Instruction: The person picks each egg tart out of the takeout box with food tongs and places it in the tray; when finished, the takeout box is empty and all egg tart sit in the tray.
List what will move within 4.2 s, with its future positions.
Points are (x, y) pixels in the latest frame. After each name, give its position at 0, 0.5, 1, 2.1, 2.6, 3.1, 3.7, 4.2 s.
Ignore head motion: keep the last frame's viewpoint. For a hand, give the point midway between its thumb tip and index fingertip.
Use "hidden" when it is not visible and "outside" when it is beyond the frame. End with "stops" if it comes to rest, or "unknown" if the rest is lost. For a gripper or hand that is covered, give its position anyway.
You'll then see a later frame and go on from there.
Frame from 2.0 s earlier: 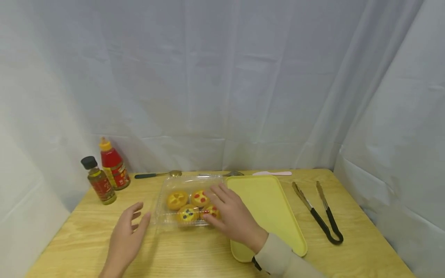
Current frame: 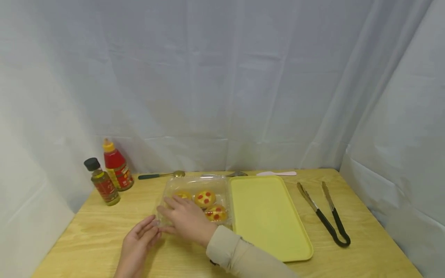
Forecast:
clear plastic takeout box with hinged lid: (196, 202) (196, 201) (196, 200) (195, 198) (196, 196) (195, 191) (196, 188) (197, 187)
right hand: (155, 216) (157, 215) (158, 215) (174, 194) (189, 182) (203, 168) (214, 154) (218, 145)

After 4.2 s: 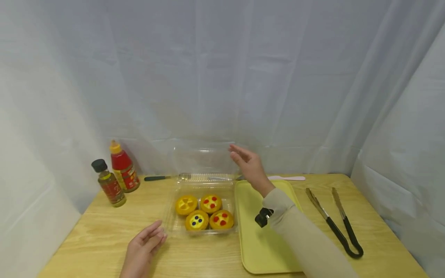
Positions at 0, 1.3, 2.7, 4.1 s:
right hand: (225, 148) (228, 159) (247, 164) (317, 194)

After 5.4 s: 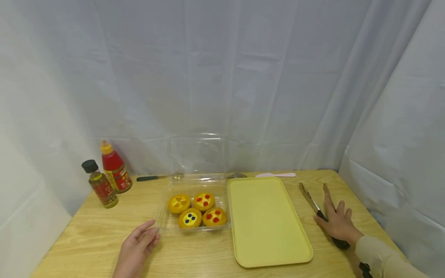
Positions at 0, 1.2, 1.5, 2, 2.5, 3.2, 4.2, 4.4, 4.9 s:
metal food tongs with black handles: (325, 214) (319, 201) (314, 199) (303, 199) (290, 198) (266, 194) (231, 200) (225, 200) (215, 203)
right hand: (311, 202) (307, 193) (303, 191) (290, 193) (278, 192) (255, 188) (220, 196) (213, 197) (204, 200)

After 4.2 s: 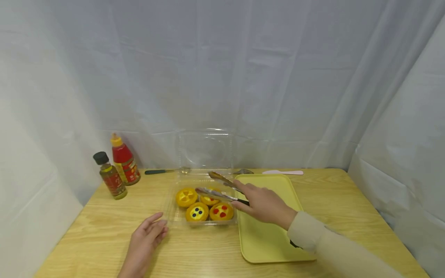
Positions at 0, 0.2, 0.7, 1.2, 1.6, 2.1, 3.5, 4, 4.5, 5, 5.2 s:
metal food tongs with black handles: (240, 196) (234, 196) (224, 199) (217, 199) (215, 200) (213, 199) (235, 189) (254, 186) (269, 185) (276, 188) (276, 190)
egg tart with yellow fruit topping: (186, 198) (186, 198) (186, 198) (186, 198) (186, 198) (187, 197) (205, 183) (225, 177) (239, 174) (247, 177) (248, 179)
right hand: (227, 191) (220, 193) (211, 196) (206, 197) (203, 198) (201, 198) (221, 188) (241, 184) (255, 183) (262, 186) (262, 188)

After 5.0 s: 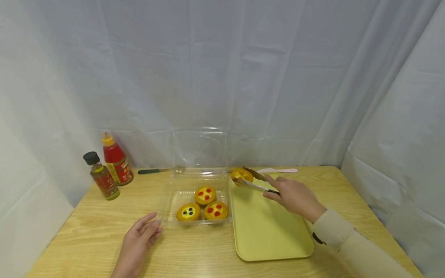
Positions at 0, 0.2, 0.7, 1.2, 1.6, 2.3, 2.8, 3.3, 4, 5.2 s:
metal food tongs with black handles: (270, 187) (271, 189) (270, 192) (269, 194) (269, 193) (270, 187) (267, 183) (259, 189) (246, 196) (229, 198)
egg tart with yellow fruit topping: (241, 176) (243, 178) (244, 183) (244, 186) stops
right hand: (256, 185) (257, 187) (257, 190) (255, 192) (255, 191) (257, 184) (255, 180) (245, 185) (231, 194) (219, 196)

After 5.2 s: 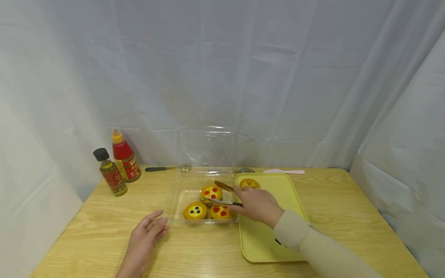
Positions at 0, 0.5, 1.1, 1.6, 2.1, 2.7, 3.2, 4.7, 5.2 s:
metal food tongs with black handles: (235, 198) (233, 199) (232, 198) (234, 198) (239, 197) (255, 196) (268, 196) (297, 194) (297, 197)
egg tart with red berry topping: (211, 195) (211, 195) (211, 195) (211, 194) (213, 189) (225, 184) (239, 182) (273, 181) (274, 184)
right hand: (225, 196) (222, 197) (222, 197) (223, 197) (227, 195) (240, 193) (253, 193) (282, 190) (281, 193)

